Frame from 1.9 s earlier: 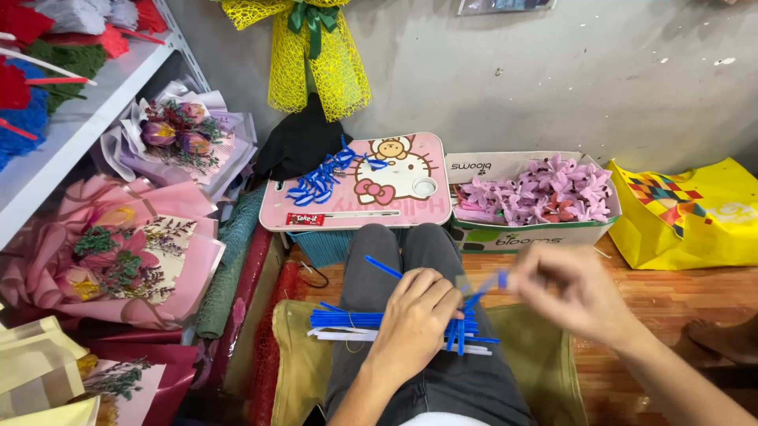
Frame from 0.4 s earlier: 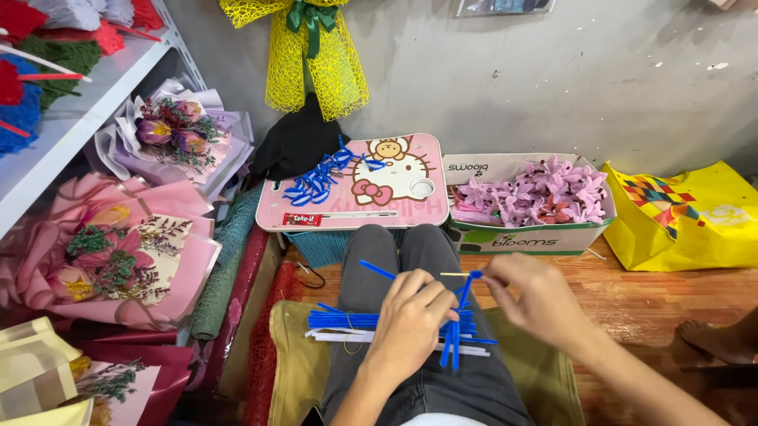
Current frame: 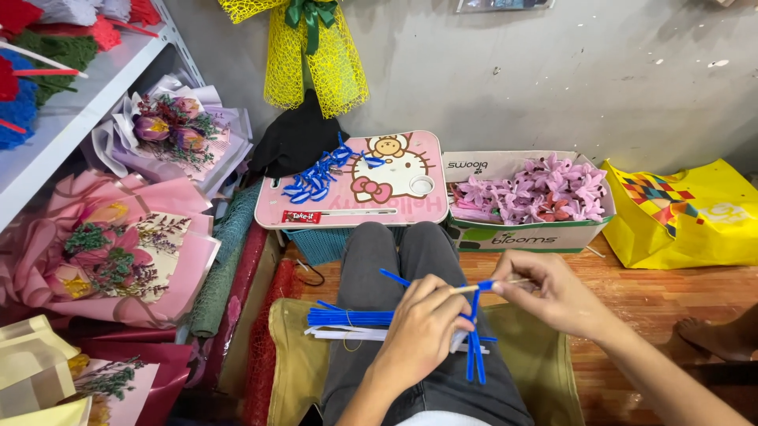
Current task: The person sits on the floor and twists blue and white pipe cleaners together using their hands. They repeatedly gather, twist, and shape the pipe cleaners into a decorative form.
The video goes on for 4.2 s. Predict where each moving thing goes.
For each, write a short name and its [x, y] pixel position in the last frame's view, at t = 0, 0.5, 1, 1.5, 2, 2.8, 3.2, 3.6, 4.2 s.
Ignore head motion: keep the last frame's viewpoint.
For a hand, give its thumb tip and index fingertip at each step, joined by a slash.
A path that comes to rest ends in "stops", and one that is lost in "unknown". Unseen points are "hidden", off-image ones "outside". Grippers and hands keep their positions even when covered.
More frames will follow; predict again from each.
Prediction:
blue and white pipe cleaner bunch being shaped: [464, 322] [467, 323] [449, 305] [459, 297] [446, 293] [452, 292] [456, 297] [460, 296] [350, 254]
thin wooden stick: [488, 285] [489, 304] [485, 292] [481, 282] [476, 282] [468, 282] [463, 288] [469, 289] [472, 317]
left hand: [474, 317]/[462, 321] [479, 317]/[460, 321] [447, 297]/[452, 304] [459, 291]/[448, 291] [434, 290]/[440, 298] [450, 290]/[449, 289] [456, 297]/[455, 294] [459, 293]/[460, 291] [342, 259]/[346, 234]
right hand: [490, 287]/[503, 297] [493, 303]/[503, 310] [506, 316]/[488, 315] [481, 287]/[487, 292] [479, 294]/[467, 297] [471, 282]/[480, 295] [472, 286]/[494, 290] [488, 287]/[510, 289] [485, 320]/[477, 323]

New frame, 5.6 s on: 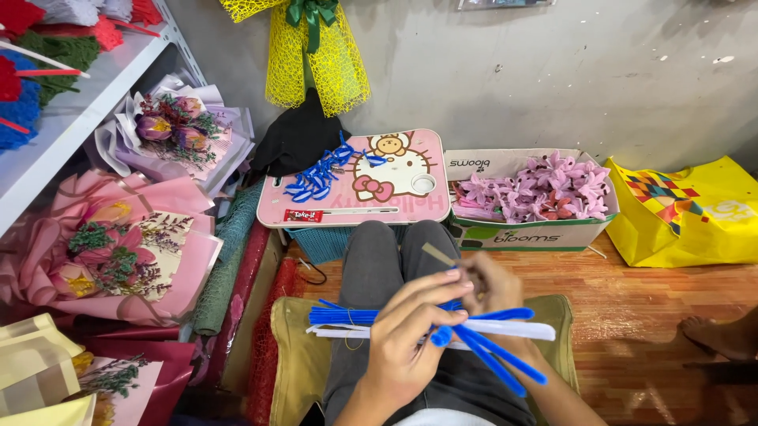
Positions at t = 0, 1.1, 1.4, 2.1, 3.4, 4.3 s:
blue and white pipe cleaner bunch being shaped: [464, 330] [451, 314] [411, 256] [430, 276] [403, 256] [430, 270]
thin wooden stick: [450, 262] [443, 318] [441, 338] [494, 234] [450, 301] [427, 304]
left hand: [450, 324]/[463, 319] [457, 303]/[460, 304] [412, 258]/[409, 261] [429, 277]/[434, 258] [405, 264]/[405, 255] [428, 271]/[422, 266]
right hand: [465, 285]/[457, 276] [476, 266]/[475, 276] [465, 337]/[463, 339] [496, 244]/[503, 250] [458, 301]/[462, 305] [440, 308]/[438, 307]

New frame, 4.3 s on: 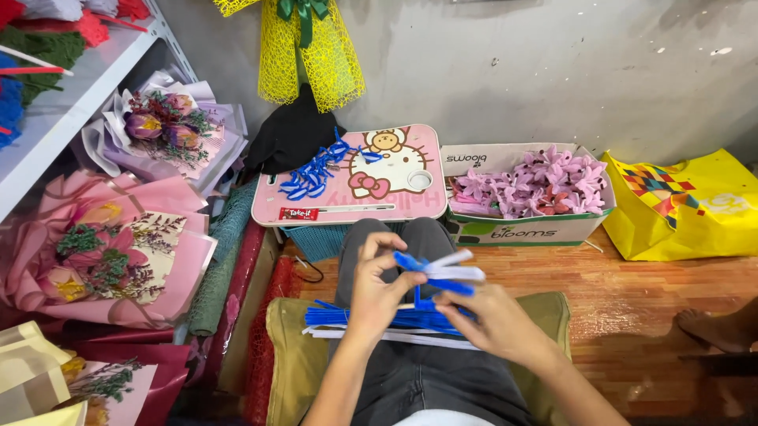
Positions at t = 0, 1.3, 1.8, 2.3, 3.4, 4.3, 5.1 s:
blue and white pipe cleaner bunch being shaped: [429, 272] [428, 260] [430, 268] [435, 265] [404, 250] [427, 265] [412, 260]
thin wooden stick: [426, 306] hidden hidden hidden [416, 380] [423, 376] [423, 376]
left hand: [427, 273]/[420, 268] [427, 264]/[414, 266] [428, 269]/[420, 280] [440, 272]/[441, 287] [401, 258]/[391, 279] [423, 271]/[423, 290] [409, 263]/[415, 275]
right hand: [440, 311]/[437, 310] [447, 283]/[446, 280] [447, 290]/[451, 293] [459, 285]/[462, 293] [416, 376]/[422, 378] [443, 286]/[445, 279] [471, 275]/[475, 281]

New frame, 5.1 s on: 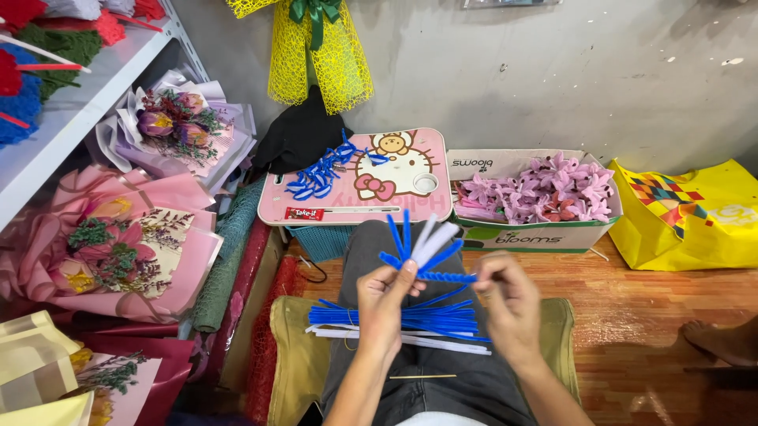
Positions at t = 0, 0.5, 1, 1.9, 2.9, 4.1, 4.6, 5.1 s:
blue and white pipe cleaner bunch being shaped: [418, 260] [445, 270] [466, 282] [452, 281] [489, 329] [447, 276] [464, 301] [468, 302]
left hand: [414, 263]/[420, 276] [437, 277]/[438, 294] [460, 291]/[461, 308] [446, 291]/[444, 274] [490, 321]/[488, 325] [446, 282]/[448, 277] [474, 306]/[473, 310] [473, 308]/[474, 316]
right hand: [477, 277]/[480, 283] [539, 236]/[542, 242] [550, 243]/[552, 247] [470, 287]/[464, 276] [597, 228]/[591, 235] [466, 283]/[447, 282] [483, 304]/[432, 264] [485, 296]/[432, 267]

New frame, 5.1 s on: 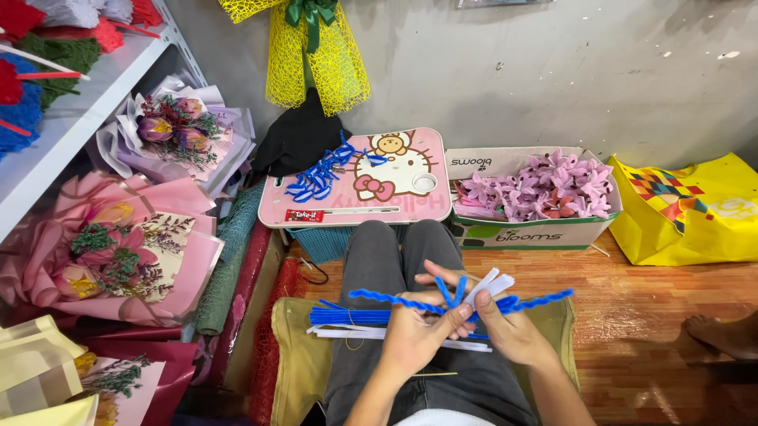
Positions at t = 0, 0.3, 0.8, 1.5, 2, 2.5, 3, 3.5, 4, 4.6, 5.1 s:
blue and white pipe cleaner bunch being shaped: [465, 301] [467, 305] [467, 314] [478, 302] [492, 301] [492, 303] [498, 304] [507, 298] [512, 298] [509, 293] [495, 293]
left hand: [470, 306]/[472, 314] [471, 312]/[468, 326] [464, 330]/[465, 358] [463, 303]/[468, 331] [472, 316]/[467, 335] [484, 320]/[488, 310] [474, 305]/[485, 317] [481, 324]/[467, 326] [464, 321]/[480, 314] [489, 313]/[487, 301] [472, 296]/[479, 299]
right hand: [481, 294]/[429, 266] [469, 299]/[427, 280] [451, 331]/[421, 287] [463, 302]/[425, 267] [465, 301]/[428, 289] [481, 290]/[434, 279] [486, 290]/[440, 272] [506, 272]/[453, 270] [511, 276]/[456, 270] [512, 264]/[463, 255] [513, 282]/[457, 244]

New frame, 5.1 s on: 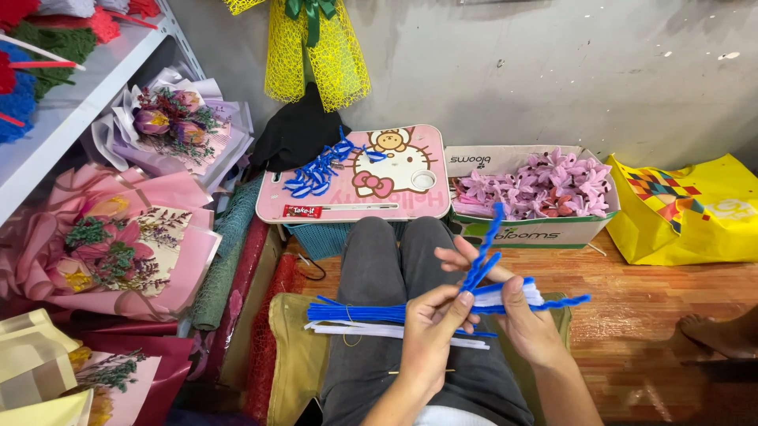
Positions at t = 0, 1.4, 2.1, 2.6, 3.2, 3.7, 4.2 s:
left hand: [472, 294]/[478, 298] [462, 312]/[471, 315] [473, 297]/[475, 300] [479, 313]/[475, 321] [479, 315]/[474, 308] [459, 312]/[476, 302] [462, 289]/[466, 295]
right hand: [515, 281]/[458, 242] [501, 278]/[453, 289] [513, 283]/[456, 246] [503, 297]/[447, 262] [497, 274]/[446, 287] [493, 274]/[446, 283] [499, 288]/[451, 243]

